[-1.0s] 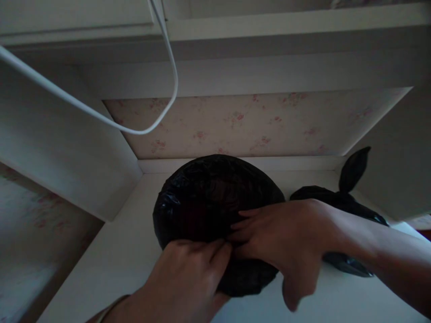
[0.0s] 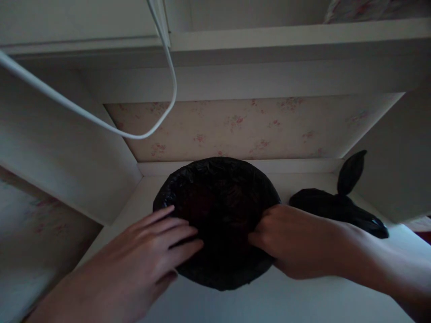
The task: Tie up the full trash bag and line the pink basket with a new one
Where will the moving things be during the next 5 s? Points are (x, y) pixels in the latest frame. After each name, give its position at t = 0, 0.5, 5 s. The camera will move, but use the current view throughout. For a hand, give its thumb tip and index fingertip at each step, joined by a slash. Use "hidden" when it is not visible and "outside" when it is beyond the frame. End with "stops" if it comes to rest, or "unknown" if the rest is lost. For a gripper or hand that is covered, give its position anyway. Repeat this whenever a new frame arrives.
empty black trash bag: (218, 223) (223, 218) (234, 224)
left hand: (179, 253)/(210, 246) (195, 251)/(205, 262) unknown
right hand: (272, 248)/(262, 252) (267, 262)/(264, 252) (295, 231)/(290, 193)

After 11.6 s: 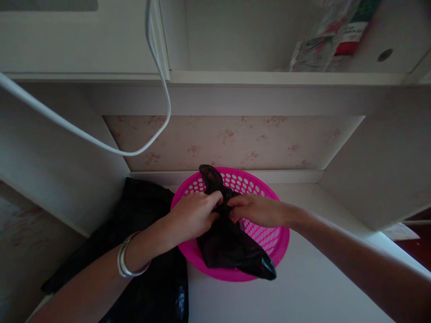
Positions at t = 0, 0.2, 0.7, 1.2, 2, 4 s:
black trash bag with rubbish: (228, 235) (218, 235) (224, 230) (228, 225) (223, 217) (228, 245)
left hand: (215, 214)/(221, 208) (206, 209)/(215, 210) (201, 207)/(207, 211) (211, 212)/(212, 197) unknown
right hand: (232, 215)/(232, 224) (233, 212)/(243, 221) (226, 212)/(226, 207) (243, 200)/(237, 191) (258, 197)/(245, 187) (302, 276)/(284, 251)

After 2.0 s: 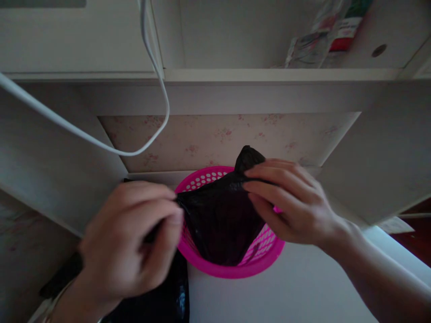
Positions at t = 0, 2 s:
black trash bag with rubbish: (222, 215) (227, 244)
right hand: (257, 195)/(243, 185) (301, 272)/(284, 248)

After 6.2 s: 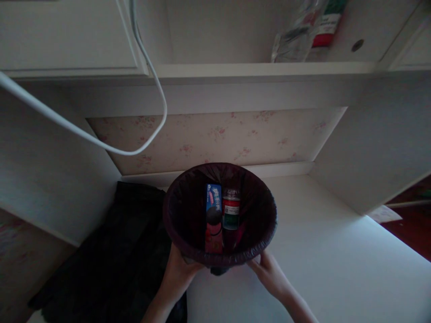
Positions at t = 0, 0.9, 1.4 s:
left hand: (210, 258)/(192, 224) (205, 255)/(197, 235) (204, 253)/(198, 238)
right hand: (245, 255)/(243, 238) (247, 257)/(242, 257) (248, 257)/(243, 257)

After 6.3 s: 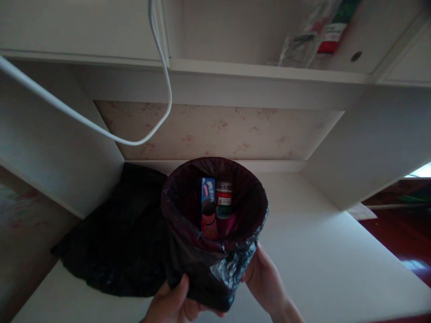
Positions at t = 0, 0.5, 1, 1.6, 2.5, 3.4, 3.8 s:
black trash bag with rubbish: (214, 226) (213, 211) (212, 206) (210, 200) (208, 199) (208, 192) (207, 189)
right hand: (251, 241)/(241, 246) (276, 230)/(280, 217) (267, 203)/(270, 199) (272, 182)/(275, 172) (261, 192)/(264, 183) (259, 169)/(261, 163) (257, 167)/(257, 154)

